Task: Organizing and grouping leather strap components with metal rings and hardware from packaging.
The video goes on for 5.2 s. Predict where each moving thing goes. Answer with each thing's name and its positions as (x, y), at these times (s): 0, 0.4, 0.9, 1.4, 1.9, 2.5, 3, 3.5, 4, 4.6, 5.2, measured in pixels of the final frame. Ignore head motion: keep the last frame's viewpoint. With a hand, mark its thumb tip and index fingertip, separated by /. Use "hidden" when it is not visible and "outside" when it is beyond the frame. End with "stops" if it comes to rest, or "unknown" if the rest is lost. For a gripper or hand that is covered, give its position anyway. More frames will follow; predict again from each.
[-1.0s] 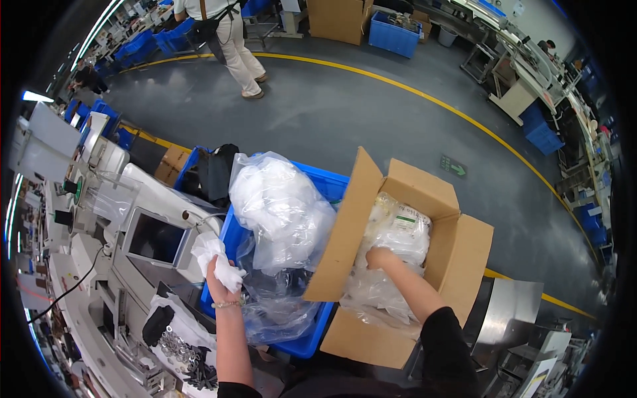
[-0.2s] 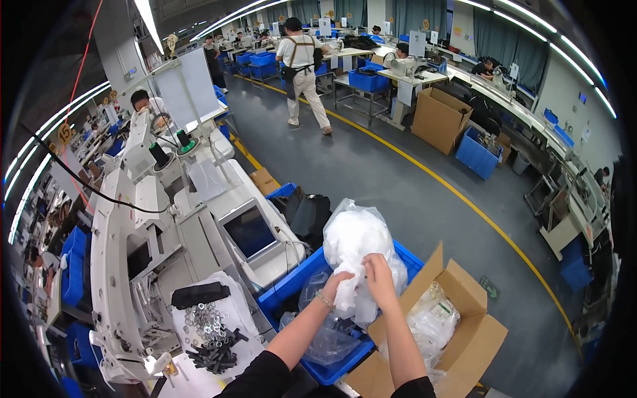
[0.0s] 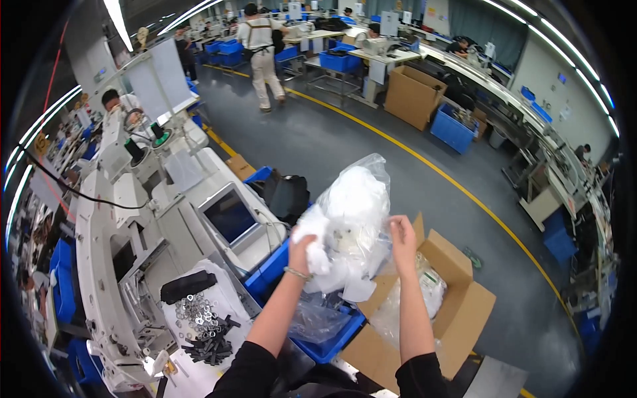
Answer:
crumpled white fabric wad: (313, 239) (286, 262) (348, 292) (363, 278) (358, 260) hidden hidden hidden hidden hidden hidden
clear plastic bag of white fabric: (352, 224) (356, 244) (354, 264) (339, 260) (361, 271) (341, 279) (369, 276) (491, 266) (442, 280) (428, 293) (425, 294)
left hand: (312, 236)/(309, 224) (285, 262)/(293, 248) (347, 307)/(358, 285) (358, 284)/(362, 263) (364, 269)/(358, 255) (368, 250)/(373, 243) (369, 253)/(373, 234) (469, 296)/(476, 256) (419, 266)/(425, 264) (424, 302)/(433, 296) (405, 295)/(414, 288)
right hand: (393, 225)/(389, 224) (414, 249)/(405, 243) (369, 279)/(377, 262) (371, 282)/(366, 267) (401, 269)/(399, 258) (380, 269)/(381, 260) (429, 261)/(435, 243) (560, 276)/(561, 268) (460, 294)/(478, 275) (427, 302)/(434, 291) (420, 293)/(424, 282)

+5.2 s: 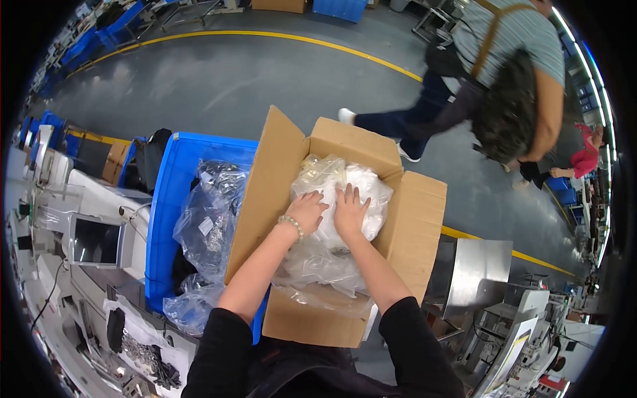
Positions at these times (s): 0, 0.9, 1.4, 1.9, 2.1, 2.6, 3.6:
clear plastic bag of white fabric: (346, 204) (356, 207) (360, 194) (346, 194) (355, 195) (347, 190) (342, 210)
left hand: (318, 219)/(327, 204) (333, 222)/(343, 216) (338, 228)/(341, 211) (301, 238)/(303, 227) (305, 206)/(304, 200) (354, 220)/(361, 211) (269, 290)/(275, 286)
right hand: (340, 204)/(340, 188) (415, 228)/(415, 225) (319, 217)/(327, 191) (346, 202)/(353, 171) (365, 213)/(374, 177) (338, 209)/(350, 172) (383, 266)/(390, 226)

